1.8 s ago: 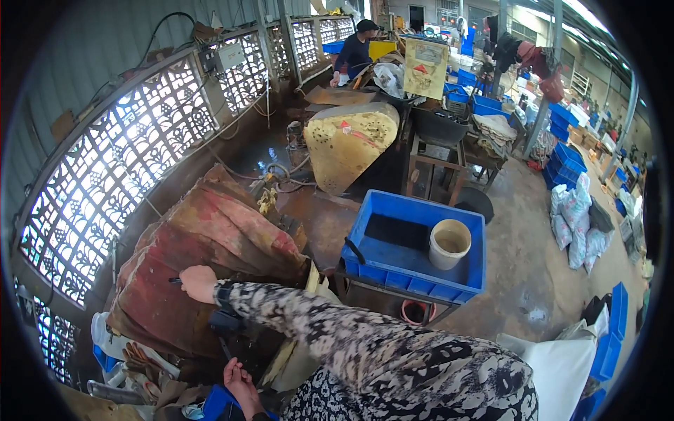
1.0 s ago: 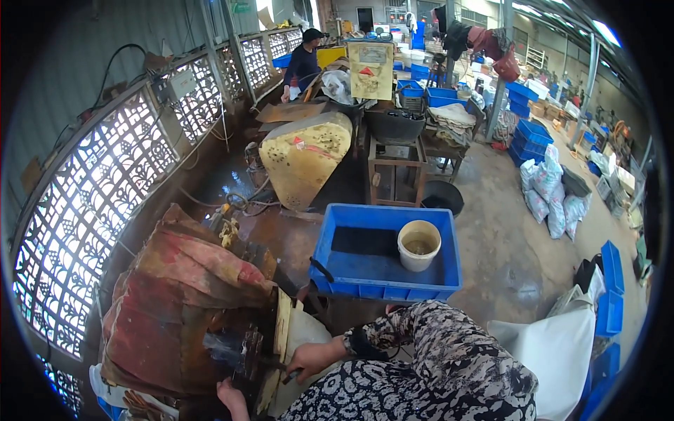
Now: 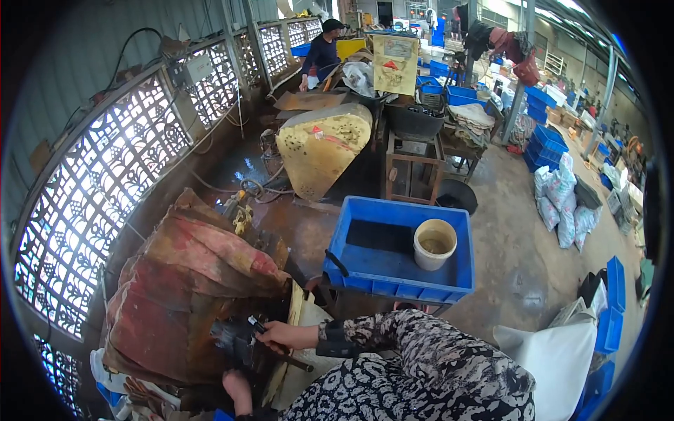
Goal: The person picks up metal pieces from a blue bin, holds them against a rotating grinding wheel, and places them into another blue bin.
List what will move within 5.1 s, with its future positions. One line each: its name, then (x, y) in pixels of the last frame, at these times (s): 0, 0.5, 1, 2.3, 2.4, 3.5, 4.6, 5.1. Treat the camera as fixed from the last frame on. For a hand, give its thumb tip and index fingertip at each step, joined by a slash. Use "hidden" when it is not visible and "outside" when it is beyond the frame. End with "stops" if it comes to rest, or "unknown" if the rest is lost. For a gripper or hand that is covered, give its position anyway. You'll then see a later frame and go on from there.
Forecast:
bundle of dark metal strips with shiny tips: (260, 327) (245, 329) (245, 335) (258, 321) (260, 319) (311, 356) (268, 357) (171, 310)
hinged metal clamp plate with lever handle: (268, 348) (268, 348) (268, 348) (268, 348) (268, 348) (268, 351) (252, 342) (226, 340)
flat dark metal blank: hidden hidden (239, 359) (235, 359) (226, 361) (249, 348) hidden (220, 372)
left hand: (240, 372)/(241, 374) (251, 366)/(252, 365) (242, 378)/(233, 364) (253, 376)/(247, 364) (248, 379)/(239, 364) (248, 367)/(247, 361) (232, 379)/(225, 367) (237, 389)/(229, 377)
right hand: (258, 334)/(265, 339) (238, 339)/(238, 342) (241, 338)/(245, 342) (253, 327)/(260, 328) (252, 324)/(262, 324) (314, 372)/(306, 365) (273, 367)/(264, 356) (177, 321)/(182, 313)

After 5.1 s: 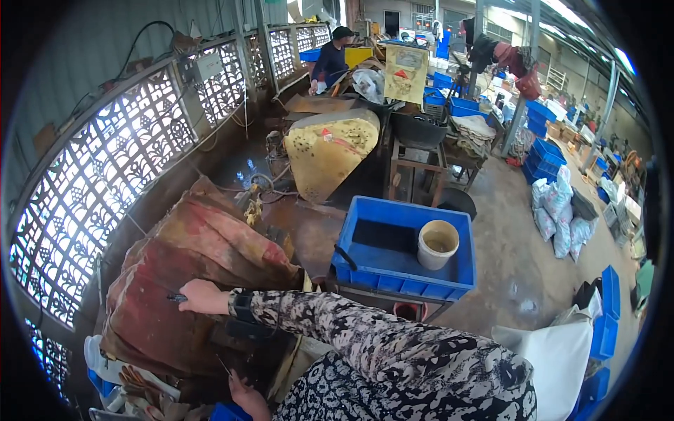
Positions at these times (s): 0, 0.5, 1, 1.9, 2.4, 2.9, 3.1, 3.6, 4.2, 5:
bundle of dark metal strips with shiny tips: (178, 298) (171, 293) (243, 302) (260, 317) (261, 316) (263, 316) (262, 320) (253, 308) (184, 284) (179, 288)
left hand: (240, 383)/(232, 370) (243, 384)/(237, 369) (243, 383)/(237, 370) (241, 384)/(234, 370) (240, 382)/(234, 369) (242, 383)/(235, 367) (242, 386)/(234, 371) (251, 388)/(242, 372) (260, 384)/(247, 369) (259, 384)/(245, 370)
right hand: (183, 309)/(189, 302) (177, 304)/(182, 297) (247, 312)/(251, 312) (269, 329)/(269, 321) (270, 328)/(272, 321) (271, 327)/(273, 319) (270, 330)/(272, 322) (257, 319)/(264, 311) (184, 297)/(186, 283) (180, 299)/(186, 288)

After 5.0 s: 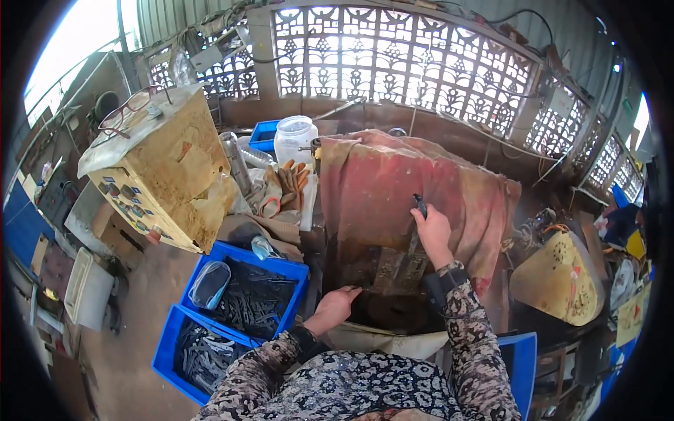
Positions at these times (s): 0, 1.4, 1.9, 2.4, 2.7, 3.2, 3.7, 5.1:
bundle of dark metal strips with shiny tips: (421, 206) (423, 212) (426, 208) (431, 244) (415, 344) (405, 364) (420, 301) (402, 366)
hinged metal clamp plate with lever handle: (401, 267) (400, 274) (400, 276) (399, 281) (404, 302) (399, 312) stops
flat dark metal blank: hidden (360, 287) (361, 287) hidden hidden hidden (392, 289) (386, 288)
left hand: (347, 305)/(359, 289) (345, 306)/(358, 293) (346, 307)/(360, 296) (345, 287)/(356, 276) (364, 279)/(371, 273) (363, 293)/(360, 293) (381, 295)/(374, 295) (367, 291)/(378, 286)
right hand: (413, 211)/(424, 213) (414, 211)/(425, 212) (416, 209)/(426, 210) (418, 251)/(425, 251) (407, 341)/(414, 336) (395, 371)/(399, 362) (416, 295)/(417, 290) (391, 373)/(397, 358)

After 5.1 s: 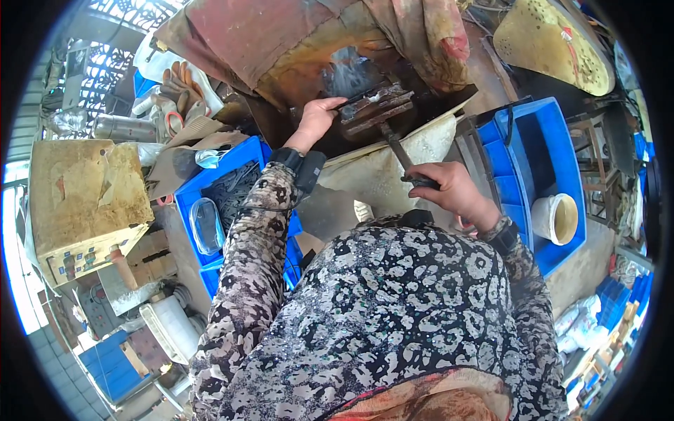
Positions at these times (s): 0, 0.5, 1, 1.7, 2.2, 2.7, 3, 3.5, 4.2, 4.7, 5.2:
bundle of dark metal strips with shiny tips: (422, 181) (417, 189) (399, 118) outside (413, 40) (479, 133) (471, 167) (462, 174) (463, 165) (463, 163) (455, 160)
hinged metal clamp plate with lever handle: (379, 115) (380, 115) (372, 90) (369, 70) (288, 92) stops
long black curved strip: (510, 125) (510, 125) (510, 125) (510, 125) (510, 125) (510, 125) (510, 125) (424, 126) (427, 147) stops
left hand: (336, 113)/(346, 101) (334, 110)/(350, 102) (301, 132)/(306, 119) (334, 136)/(336, 129) (327, 133)/(331, 125) (402, 116)/(410, 113) (426, 124)/(429, 125) (426, 135)/(412, 120) (428, 142)/(437, 141) stops
right hand: (414, 195)/(411, 174) (419, 197)/(412, 180) (390, 129)/(391, 106) outside (397, 35)/(395, 36) (477, 136)/(468, 120) (466, 163)/(462, 155) (458, 168)/(457, 162) (463, 160)/(458, 151) (460, 159)/(455, 151) (448, 158)/(446, 151)

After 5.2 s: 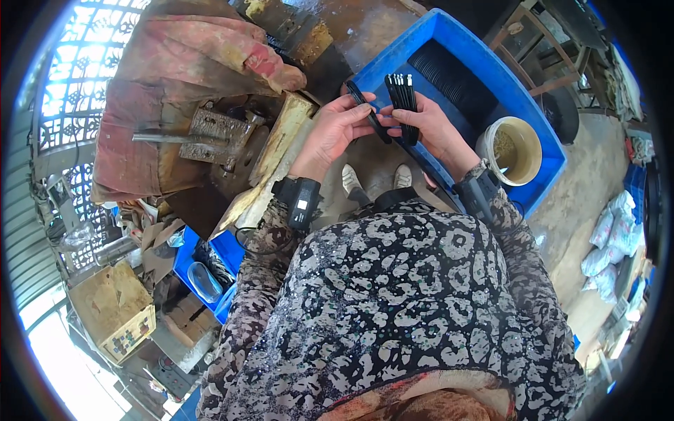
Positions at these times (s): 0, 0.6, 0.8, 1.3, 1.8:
bundle of dark metal strips with shiny tips: (404, 107) (399, 105) (390, 107) (335, 89) (364, 90)
long black curved strip: (369, 112) (367, 117) (349, 120) (264, 92) (254, 89)
left hand: (364, 105)/(371, 97) (362, 106)/(371, 98) (352, 106)/(363, 98) (283, 73)/(295, 69) (276, 79)/(283, 73)
right hand: (395, 111)/(391, 100) (389, 115)/(385, 100) (379, 119)/(372, 106) (319, 86)/(319, 85) (349, 91)/(350, 90)

